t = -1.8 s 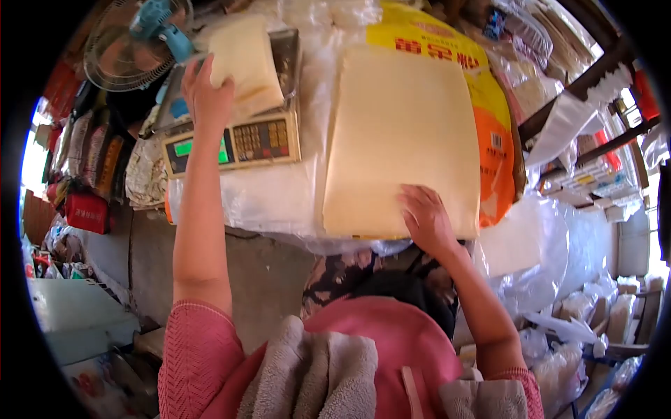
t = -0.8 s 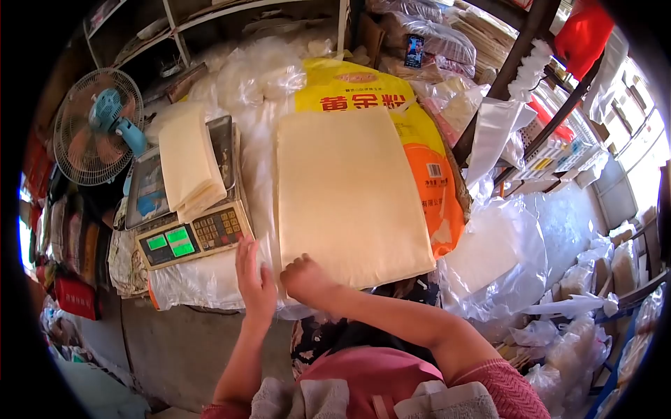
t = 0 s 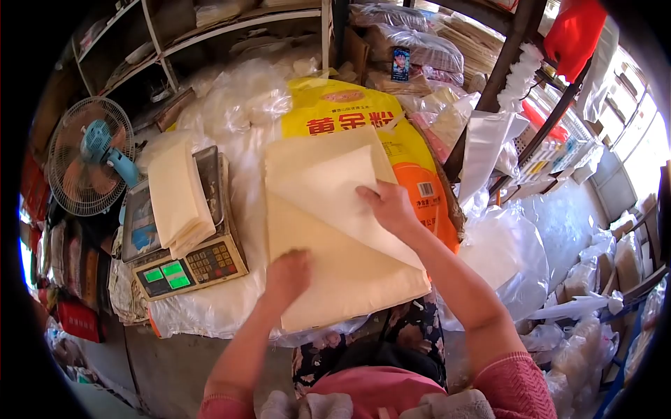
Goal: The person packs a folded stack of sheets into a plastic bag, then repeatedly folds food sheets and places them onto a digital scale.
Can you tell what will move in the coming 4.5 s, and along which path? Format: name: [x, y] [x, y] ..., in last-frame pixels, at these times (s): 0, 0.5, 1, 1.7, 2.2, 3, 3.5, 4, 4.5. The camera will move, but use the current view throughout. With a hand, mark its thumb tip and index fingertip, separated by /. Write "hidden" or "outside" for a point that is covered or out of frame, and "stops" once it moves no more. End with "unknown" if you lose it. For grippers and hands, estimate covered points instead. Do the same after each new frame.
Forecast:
pale yellow food sheet: [341, 199] [380, 88] [357, 209] [337, 220] [334, 204] [336, 203] [337, 204] [339, 205] [335, 232]
left hand: [305, 274]/[305, 255] [324, 211]/[305, 192] [304, 245]/[288, 217] [272, 293]/[275, 291] [318, 272]/[308, 245] [324, 279]/[312, 252] [322, 279]/[312, 253] [292, 279]/[294, 273] [301, 292]/[286, 267]
right hand: [361, 189]/[369, 189] [421, 32]/[414, 23] [378, 281]/[350, 273] [426, 280]/[418, 268] [401, 222]/[406, 221] [375, 248]/[372, 226] [375, 248]/[373, 226] [341, 273]/[335, 245] [391, 287]/[372, 277]

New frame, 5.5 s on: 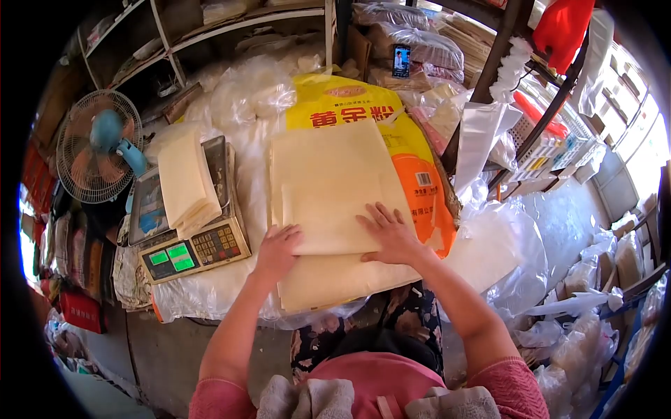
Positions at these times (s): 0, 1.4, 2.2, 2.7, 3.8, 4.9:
pale yellow food sheet: [335, 194] [340, 218] [299, 207] [179, 174] [184, 178] [184, 178]
left hand: [302, 256]/[300, 233] [322, 220]/[309, 202] [297, 251]/[271, 212] [168, 192]/[157, 175] [208, 225]/[178, 205] [315, 292]/[313, 273]
right hand: [365, 257]/[362, 216] [366, 213]/[369, 188] [328, 230]/[330, 212] [352, 254]/[348, 244] [350, 265]/[345, 258] [323, 288]/[321, 258]

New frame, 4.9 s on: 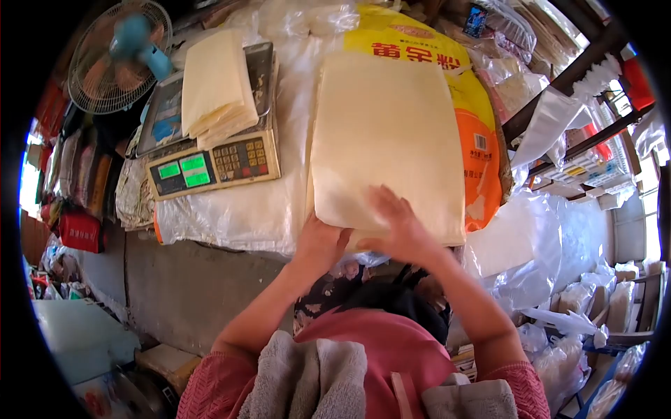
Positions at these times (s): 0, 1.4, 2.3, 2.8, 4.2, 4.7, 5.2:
pale yellow food sheet: [388, 145] [469, 58] [394, 151] [388, 149] [384, 156] [381, 156] [385, 144]
left hand: [350, 234]/[353, 212] [379, 133]/[358, 110] [313, 223]/[324, 217] [313, 176]/[308, 170] [318, 168]/[289, 135] [349, 187]/[334, 150] [348, 190]/[351, 162]
right hand: [363, 233]/[367, 197] [548, 105]/[532, 66] [487, 256]/[483, 229] [469, 194]/[468, 188] [432, 213]/[418, 192] [434, 190]/[446, 198] [423, 212]/[427, 167]

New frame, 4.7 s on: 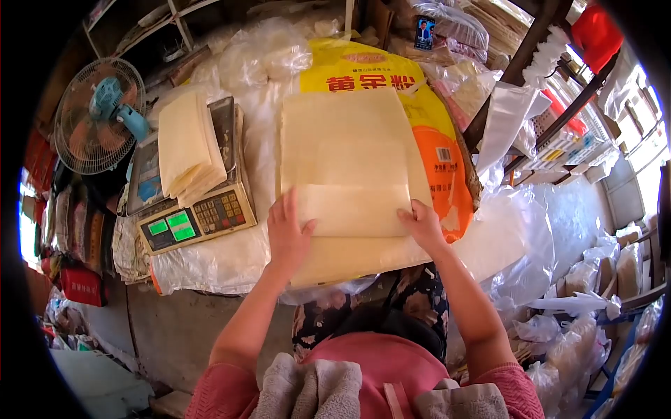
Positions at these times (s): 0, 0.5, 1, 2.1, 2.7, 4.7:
pale yellow food sheet: [348, 189] [351, 176] [360, 180] stops
left hand: [318, 224]/[299, 193] [319, 226]/[317, 200] [316, 176]/[302, 169] [349, 188]/[334, 163] unknown
right hand: [400, 212]/[413, 218] [392, 236]/[388, 192] [408, 180]/[418, 189] [386, 186]/[388, 163] stops

